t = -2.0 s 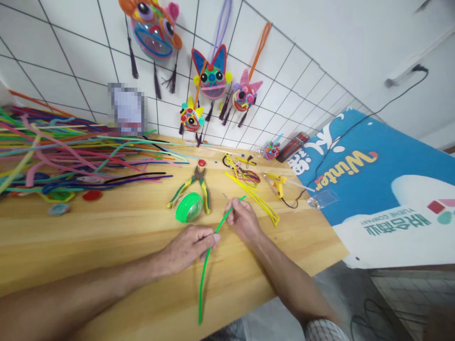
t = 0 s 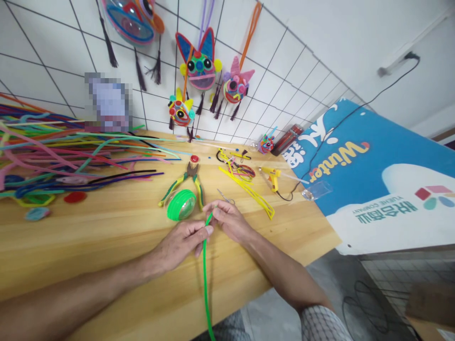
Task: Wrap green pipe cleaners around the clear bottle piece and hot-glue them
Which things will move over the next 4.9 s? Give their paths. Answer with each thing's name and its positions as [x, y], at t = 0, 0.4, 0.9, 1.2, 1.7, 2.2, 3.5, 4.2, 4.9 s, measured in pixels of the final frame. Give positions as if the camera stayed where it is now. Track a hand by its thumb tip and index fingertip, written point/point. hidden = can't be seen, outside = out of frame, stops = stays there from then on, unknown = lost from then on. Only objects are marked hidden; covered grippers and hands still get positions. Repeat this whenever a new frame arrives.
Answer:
green pipe cleaner: [205, 277] [229, 270] [267, 278] [266, 276] [214, 189] [229, 180] [239, 187] [236, 192] [229, 199]
left hand: [212, 228]/[200, 248] [216, 235]/[198, 253] [211, 223]/[208, 239] [209, 220]/[205, 239] [206, 219]/[204, 237] [209, 227]/[203, 243] [210, 228]/[205, 239] [210, 226]/[206, 236] [213, 231]/[199, 243]
right hand: [213, 210]/[204, 213] [222, 199]/[215, 207] [210, 225]/[202, 228] [214, 222]/[197, 221] [233, 198]/[228, 191] [211, 207]/[213, 213] [210, 209]/[216, 221] [208, 211]/[214, 224] [217, 202]/[221, 217]

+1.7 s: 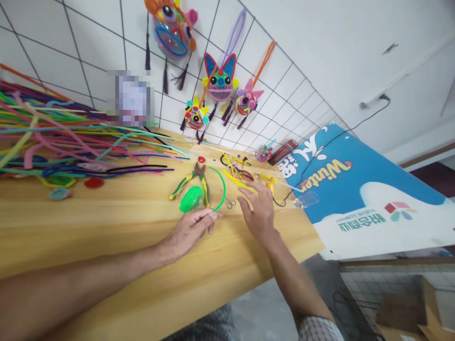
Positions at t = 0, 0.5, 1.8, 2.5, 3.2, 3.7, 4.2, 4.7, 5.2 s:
green pipe cleaner: [224, 188] [238, 181] [245, 188] [243, 192] [236, 198] [237, 198] [233, 210] [234, 203] [232, 203]
left hand: [216, 213]/[211, 230] [219, 220]/[210, 235] [219, 221]/[212, 232] [220, 220]/[213, 229] [221, 225]/[207, 236] [219, 231]/[206, 241] stops
right hand: [241, 197]/[237, 191] [223, 202]/[221, 209] [220, 204]/[222, 217] [218, 206]/[220, 219] [226, 200]/[226, 214] [232, 196]/[229, 206] [241, 192]/[239, 199] [229, 206]/[223, 213] [229, 203]/[225, 212]

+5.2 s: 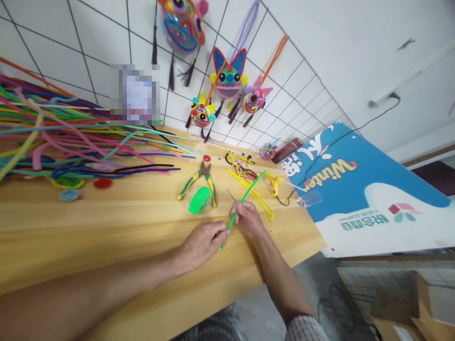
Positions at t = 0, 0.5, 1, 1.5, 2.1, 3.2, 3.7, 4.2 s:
green pipe cleaner: [240, 204] [249, 192] [251, 194] [258, 180] [258, 195] [252, 199] [246, 201] [245, 199]
left hand: [228, 231]/[218, 241] [228, 229]/[220, 237] [229, 225]/[222, 234] [232, 218]/[229, 228] [226, 223]/[219, 235] [224, 222]/[223, 229] stops
right hand: [238, 204]/[233, 212] [234, 210]/[229, 218] [225, 215]/[224, 220] [234, 209]/[233, 215] [226, 215]/[224, 218] [229, 215]/[221, 215] [231, 215]/[225, 216] [236, 209]/[229, 212]

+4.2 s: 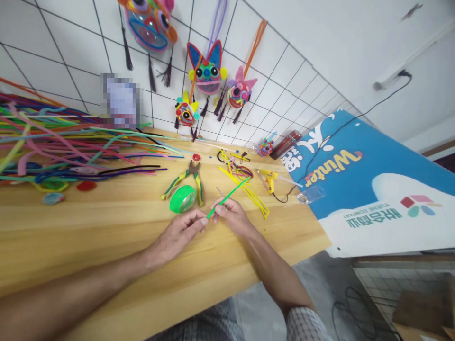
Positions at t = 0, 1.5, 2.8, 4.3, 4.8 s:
green pipe cleaner: [228, 196] [226, 197] [232, 187] [213, 181] [210, 182]
green-wrapped clear plastic piece: [183, 199] [183, 199] [183, 202] [191, 197] [192, 197]
left hand: [207, 219]/[204, 230] [212, 220]/[208, 228] [184, 218]/[191, 186] [194, 206]/[198, 187] [193, 208]/[200, 188]
right hand: [215, 207]/[213, 210] [216, 206]/[214, 207] [218, 201]/[220, 203] [203, 193]/[210, 184] [199, 196]/[206, 187]

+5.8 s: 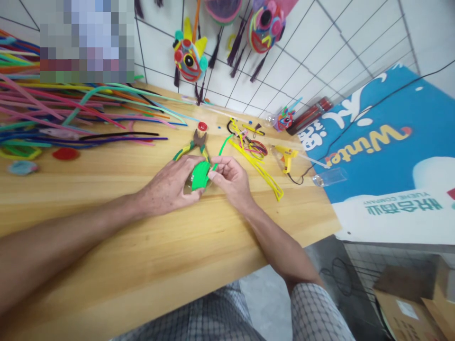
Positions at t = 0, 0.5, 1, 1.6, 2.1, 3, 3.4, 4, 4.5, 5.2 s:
yellow hot glue gun: [287, 156] [287, 156] [287, 156] [287, 155] [284, 143] [240, 169] stops
left hand: [201, 188]/[208, 164] [200, 189]/[209, 165] [201, 189]/[207, 163] [205, 189]/[205, 162] [203, 186]/[204, 161] [202, 182]/[203, 154] stops
right hand: [207, 172]/[212, 161] [206, 173]/[211, 161] [220, 187]/[216, 178] [284, 168]/[292, 165] [278, 151]/[279, 152] [230, 175]/[238, 184] stops

